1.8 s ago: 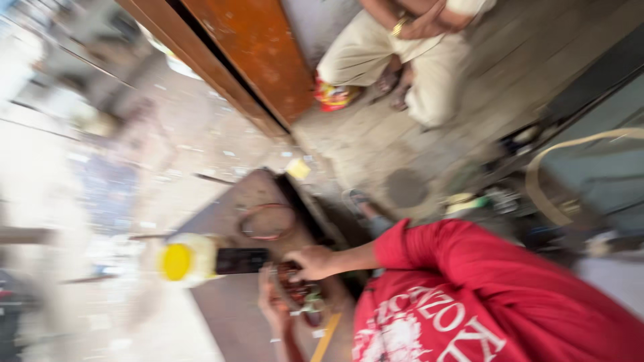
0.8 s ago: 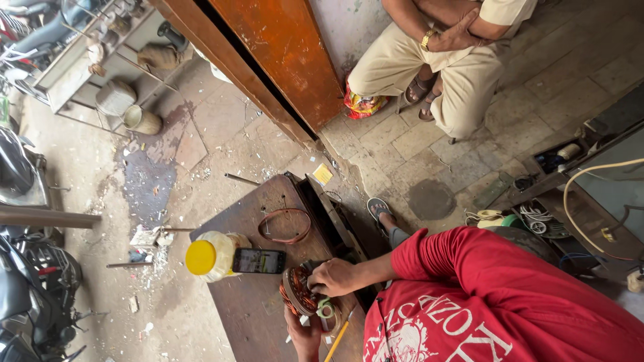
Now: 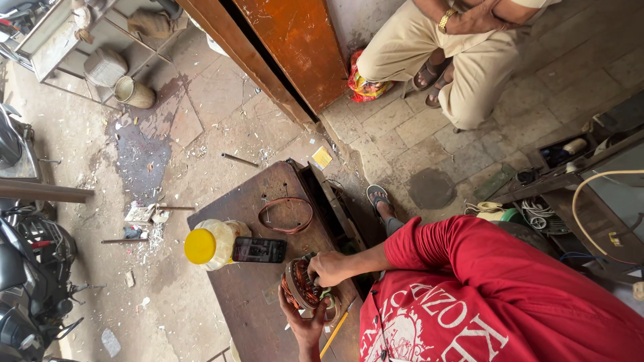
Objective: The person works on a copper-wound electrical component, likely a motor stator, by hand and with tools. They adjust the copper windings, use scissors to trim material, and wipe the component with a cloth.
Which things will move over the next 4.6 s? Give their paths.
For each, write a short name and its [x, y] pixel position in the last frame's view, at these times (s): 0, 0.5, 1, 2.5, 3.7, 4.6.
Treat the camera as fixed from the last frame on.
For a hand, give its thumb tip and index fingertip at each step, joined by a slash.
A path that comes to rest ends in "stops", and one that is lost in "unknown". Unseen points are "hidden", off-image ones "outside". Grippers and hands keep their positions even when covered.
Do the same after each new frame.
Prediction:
copper-wound motor stator: [301, 285] [303, 292] [287, 294] [309, 312] stops
left hand: [326, 299]/[280, 286] [325, 301]/[277, 302] [294, 308]/[267, 302] [355, 336]/[351, 315] [338, 328]/[340, 295] [371, 296]/[346, 292]
right hand: [318, 284]/[315, 281] [325, 291]/[319, 292] [328, 300]/[316, 297] [381, 297]/[372, 303] [300, 236]/[299, 234] [340, 302]/[333, 309]

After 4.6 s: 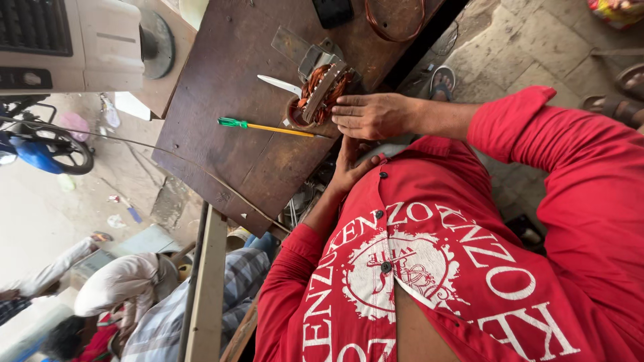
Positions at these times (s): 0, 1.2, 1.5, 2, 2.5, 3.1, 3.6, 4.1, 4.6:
copper-wound motor stator: [324, 93] [324, 93] [324, 93] [329, 77] [335, 68] [357, 82] [368, 84] [371, 84] [374, 83]
left hand: [376, 157]/[361, 121] [345, 125]/[332, 116] [337, 126]/[338, 116] [304, 80]/[307, 67] [326, 79]/[339, 52] [362, 78]/[376, 60] [368, 77]/[371, 70] [369, 74]/[372, 53] [371, 82]/[379, 63]
right hand: [355, 129]/[342, 122] [344, 121]/[343, 103] [352, 131]/[356, 121] [352, 122]/[344, 123] [358, 113]/[353, 113] [373, 97]/[390, 76] [390, 88]/[401, 78] [387, 96]/[398, 78] [394, 88]/[402, 79]

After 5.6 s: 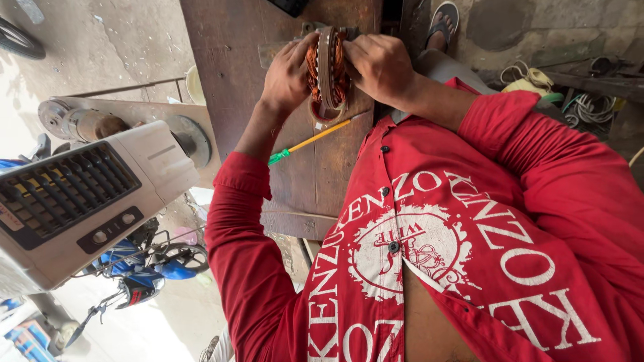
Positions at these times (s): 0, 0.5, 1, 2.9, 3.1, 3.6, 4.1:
copper-wound motor stator: [327, 70] [324, 65] [324, 66] [335, 87] [311, 86] stops
left hand: [321, 63]/[322, 41] [326, 61]/[327, 39] [328, 56]/[331, 31] [308, 83]/[297, 77] [324, 125]/[318, 122] [366, 130]/[353, 117] [335, 121]/[327, 116]
right hand: [349, 72]/[347, 48] [349, 63]/[346, 47] [358, 60]/[353, 38] [385, 57]/[391, 55] [390, 97]/[392, 92] [355, 103]/[341, 99] [364, 115]/[347, 108]

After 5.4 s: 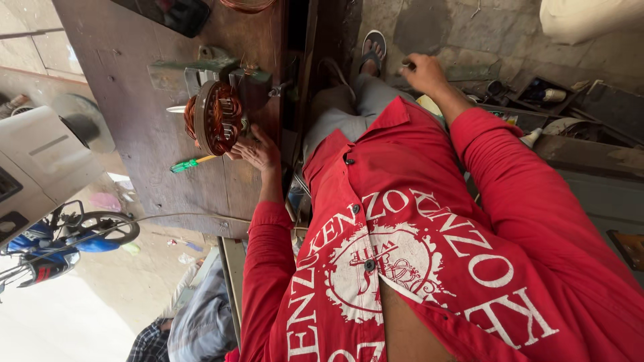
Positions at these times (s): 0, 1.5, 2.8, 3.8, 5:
green-handled scissors: [181, 109] [181, 109] [181, 109] [320, 152] [282, 136]
small white insulation paper strip: hidden hidden [293, 84] [262, 90] [279, 93]
left hand: [254, 117]/[228, 123] [242, 131]/[231, 124] [282, 90]/[282, 85] [261, 105]/[261, 90] [279, 100]/[274, 89]
right hand: [400, 64]/[405, 53] [324, 117]/[325, 107] [321, 69]/[319, 52] [332, 161]/[312, 126] [318, 138]/[303, 112]

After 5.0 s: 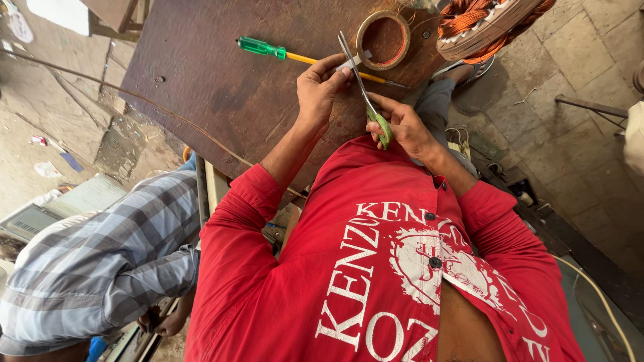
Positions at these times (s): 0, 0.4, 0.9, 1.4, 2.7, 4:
green-handled scissors: [366, 99] [368, 98] [370, 90] [368, 77] [367, 84] [368, 57]
small white insulation paper strip: [348, 64] [351, 65] [352, 58] [360, 43] [374, 54] [373, 85]
left hand: [345, 70]/[344, 56] [348, 70]/[347, 59] [344, 64]/[346, 54] [349, 60]/[350, 50] [353, 58]/[354, 55] [372, 89]/[376, 72]
right hand: [372, 126]/[362, 95] [372, 127]/[366, 94] [375, 128]/[377, 81] [372, 127]/[382, 78] [376, 115]/[364, 79] [379, 96]/[387, 78]

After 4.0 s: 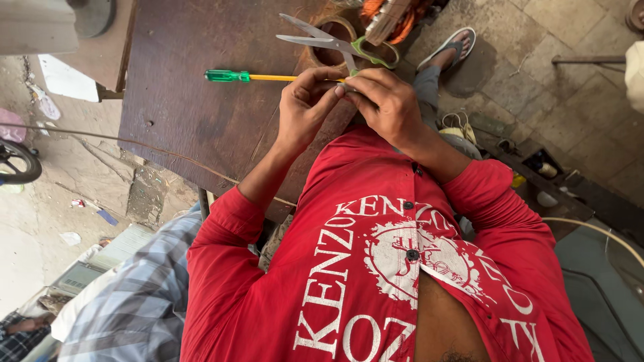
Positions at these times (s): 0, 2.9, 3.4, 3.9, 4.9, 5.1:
copper-wound motor stator: [392, 17] hidden [333, 4] [424, 16] [459, 14] [444, 16]

